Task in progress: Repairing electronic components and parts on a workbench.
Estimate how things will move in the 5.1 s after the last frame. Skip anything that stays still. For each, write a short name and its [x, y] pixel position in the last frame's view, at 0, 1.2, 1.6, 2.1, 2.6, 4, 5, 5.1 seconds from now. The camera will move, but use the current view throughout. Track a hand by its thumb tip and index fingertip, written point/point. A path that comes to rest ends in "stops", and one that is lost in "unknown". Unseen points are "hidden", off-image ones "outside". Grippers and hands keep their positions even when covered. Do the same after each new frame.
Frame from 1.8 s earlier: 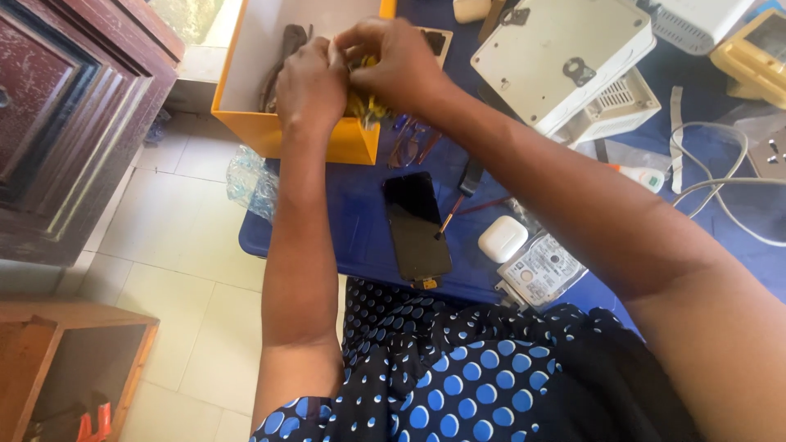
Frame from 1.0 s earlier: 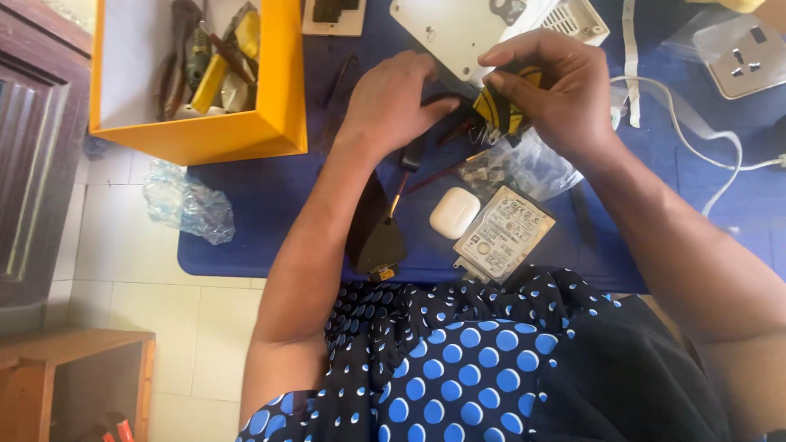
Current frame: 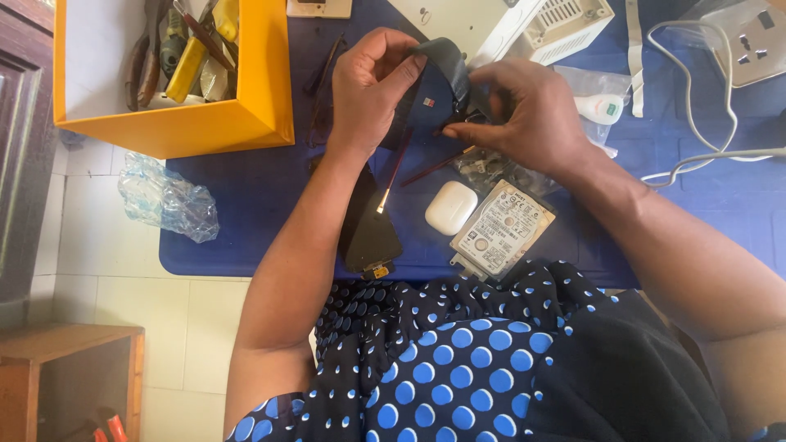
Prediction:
black strap with metal buckle: [440, 68] [452, 98] [454, 89] stops
yellow and black patterned cloth: [488, 108] hidden [528, 93] [525, 118] [524, 117] [522, 97] stops
thin dark red paintbrush: [395, 169] [395, 169] [426, 182] [423, 192] stops
left hand: [425, 57]/[423, 57] [463, 108]/[478, 61] [463, 100]/[457, 58] [461, 103]/[454, 63] [462, 102]/[457, 68] [465, 111]/[462, 64] stops
right hand: [456, 133]/[472, 82] [475, 111]/[468, 92] [483, 103]/[478, 62] [493, 89]/[485, 66] [488, 96]/[487, 69] [485, 101]/[486, 70] stops

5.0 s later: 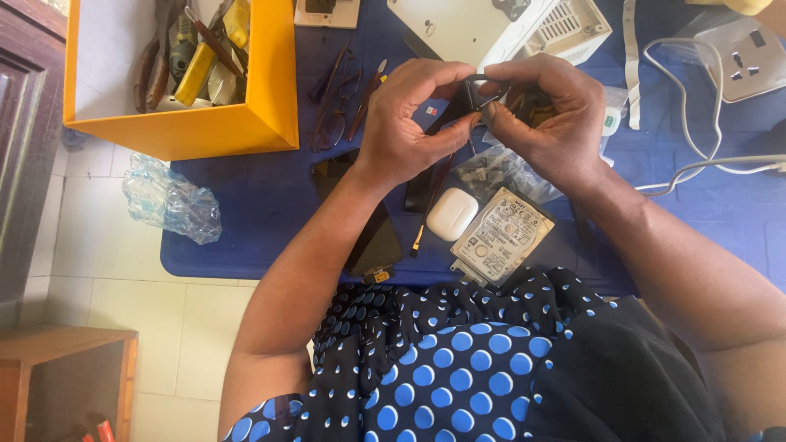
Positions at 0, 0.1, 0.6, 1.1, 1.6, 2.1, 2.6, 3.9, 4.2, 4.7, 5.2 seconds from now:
black strap with metal buckle: [464, 101] [464, 101] [467, 99] [464, 98] [472, 93] [473, 91] [467, 91] [476, 85] [476, 88] [475, 93] [463, 99]
yellow and black patterned cloth: [531, 107] [531, 107] [530, 134] [529, 135] [529, 132] [529, 129] [530, 111] [530, 108] [539, 117] [527, 103] [516, 96]
left hand: [471, 116]/[467, 70] [471, 117]/[470, 70] [474, 114]/[471, 68] [481, 116]/[476, 72] [470, 102]/[467, 90] [462, 95]/[459, 86] [466, 92]/[460, 77] [471, 102]/[477, 81] [464, 93]/[469, 75] [479, 102]/[476, 78] [477, 111]/[483, 78]
right hand: [489, 107]/[493, 79] [488, 108]/[494, 79] [515, 90]/[505, 66] [508, 87]/[505, 83] [508, 83]/[506, 75] [497, 93]/[500, 86] [489, 118]/[487, 109] [481, 115]/[509, 97] [547, 69]/[528, 84] [541, 102]/[544, 75] [492, 95]/[518, 75]

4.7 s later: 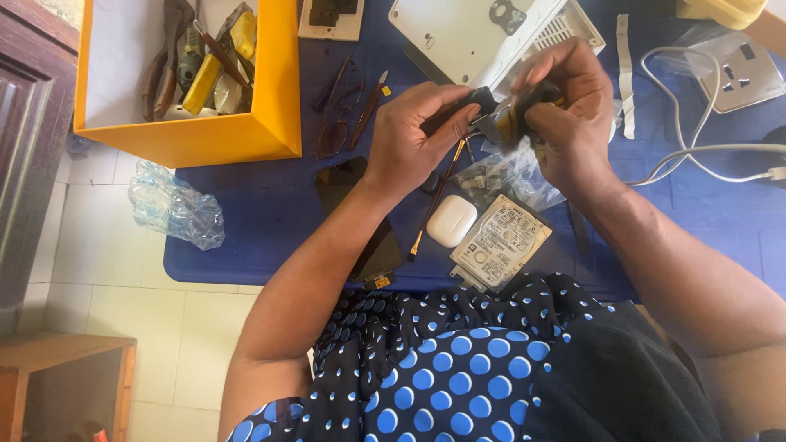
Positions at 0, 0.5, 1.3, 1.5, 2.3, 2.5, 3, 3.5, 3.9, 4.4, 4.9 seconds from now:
black strap with metal buckle: [472, 106] [460, 111] [470, 93] [471, 92] [465, 87] [461, 101] [468, 101] [467, 98] [463, 89] [473, 86] [465, 95]
yellow and black patterned cloth: [522, 115] [511, 109] [515, 111] [517, 111] [508, 118] [507, 114] [505, 116] [505, 116] [505, 120] stops
left hand: [475, 114]/[473, 92] [474, 123]/[480, 92] [468, 113]/[469, 78] [469, 113]/[468, 78] [463, 104]/[462, 69] [473, 115]/[473, 79] [471, 126]/[478, 81] [467, 118]/[474, 76] [460, 107]/[461, 68] [466, 112]/[468, 70] [464, 120]/[473, 63]
right hand: [535, 114]/[537, 89] [488, 107]/[512, 89] [496, 99]/[518, 86] [495, 100]/[516, 87] [491, 109]/[512, 95] [500, 97]/[523, 92] [489, 110]/[512, 97] [485, 112]/[505, 99] [486, 114]/[505, 102] [499, 97]/[519, 85] [493, 104]/[513, 90]

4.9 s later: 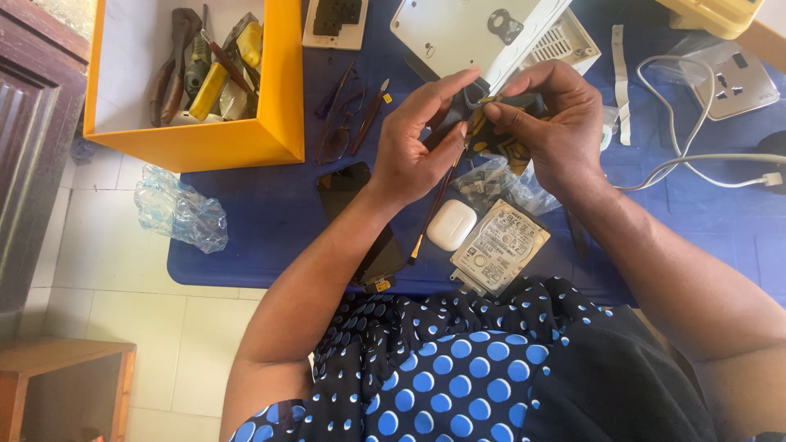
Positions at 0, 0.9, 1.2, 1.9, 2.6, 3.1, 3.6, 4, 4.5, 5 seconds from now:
black strap with metal buckle: [464, 103] [471, 98] [472, 99] [469, 98] [459, 95] [471, 105] [463, 128] [467, 133] [459, 123] [467, 121]
yellow and black patterned cloth: [505, 130] [509, 129] [512, 122] [498, 140] [494, 137] [508, 157] [503, 170] [500, 167] [508, 133] [512, 130]
left hand: [463, 126]/[472, 72] [473, 124]/[473, 104] [472, 124]/[472, 106] [468, 116]/[470, 94] [448, 106]/[449, 92] [459, 115]/[456, 104] [462, 119]/[461, 109] [453, 111]/[454, 102] [439, 96]/[440, 95] [427, 88]/[436, 108]
right hand: [492, 111]/[511, 99] [494, 107]/[514, 95] [504, 98]/[526, 85] [483, 128]/[493, 113] [488, 120]/[496, 107] [511, 138]/[503, 129] [474, 134]/[479, 117] [478, 127]/[477, 119] [465, 148]/[471, 118] [474, 139]/[477, 108]

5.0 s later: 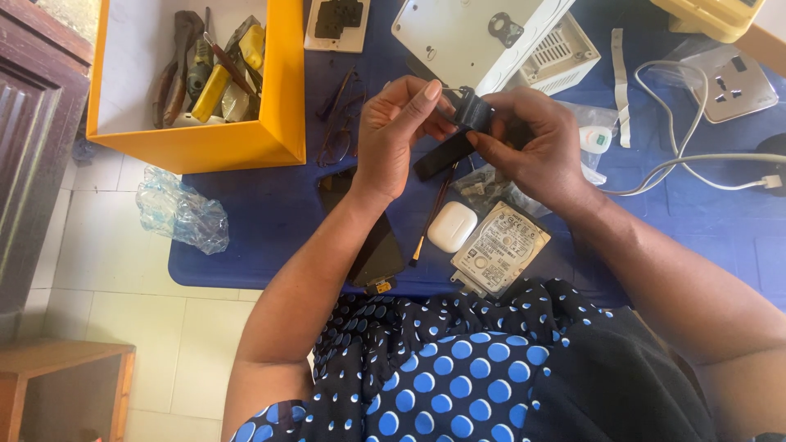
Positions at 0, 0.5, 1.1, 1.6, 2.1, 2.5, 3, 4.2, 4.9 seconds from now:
black strap with metal buckle: [468, 123] [473, 120] [460, 105] [428, 92] [414, 91] [451, 98] [467, 71] [486, 85] [502, 81]
yellow and black patterned cloth: [513, 133] [514, 129] [516, 132] [514, 147] [513, 160] [515, 159] [519, 158] [527, 152] [526, 146]
left hand: [428, 90]/[437, 110] [453, 107]/[468, 100] [448, 108]/[461, 95] [371, 67]/[395, 62] [356, 62]/[359, 56] [427, 90]/[415, 77] [412, 81]/[449, 97] [456, 110]/[465, 93] [460, 114]/[469, 109]
right hand: [475, 141]/[478, 111] [473, 137]/[479, 114] [469, 140]/[480, 118] [469, 139]/[474, 125] [478, 128]/[485, 126] [491, 109]/[498, 110] [505, 99]/[503, 104] [538, 78]/[533, 100] [518, 85]/[525, 68]

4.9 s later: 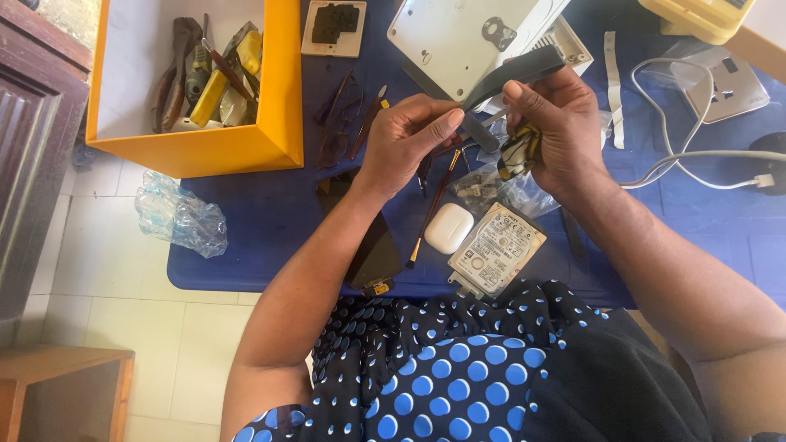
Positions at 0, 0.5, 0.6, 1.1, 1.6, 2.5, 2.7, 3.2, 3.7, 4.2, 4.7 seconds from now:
black strap with metal buckle: [495, 86] [490, 91] [490, 92] [480, 105] [476, 105] [472, 105] [465, 104] [458, 103] [453, 98] [460, 110] [474, 118]
left hand: [455, 118]/[463, 114] [445, 112]/[459, 125] [443, 112]/[459, 121] [435, 99]/[445, 119] [425, 91]/[441, 110] [423, 90]/[423, 129] [417, 86]/[418, 127] [405, 80]/[407, 124] [389, 74]/[413, 96] [388, 79]/[410, 113] [435, 118]/[410, 141]
right hand: [511, 90]/[518, 74] [513, 93]/[517, 86] [513, 95]/[517, 88] [517, 105]/[510, 97] [529, 95]/[512, 100] [526, 78]/[529, 58] [525, 76]/[522, 60] [523, 84]/[513, 82] [529, 87]/[520, 104] [544, 79]/[525, 103] [529, 110]/[539, 115]

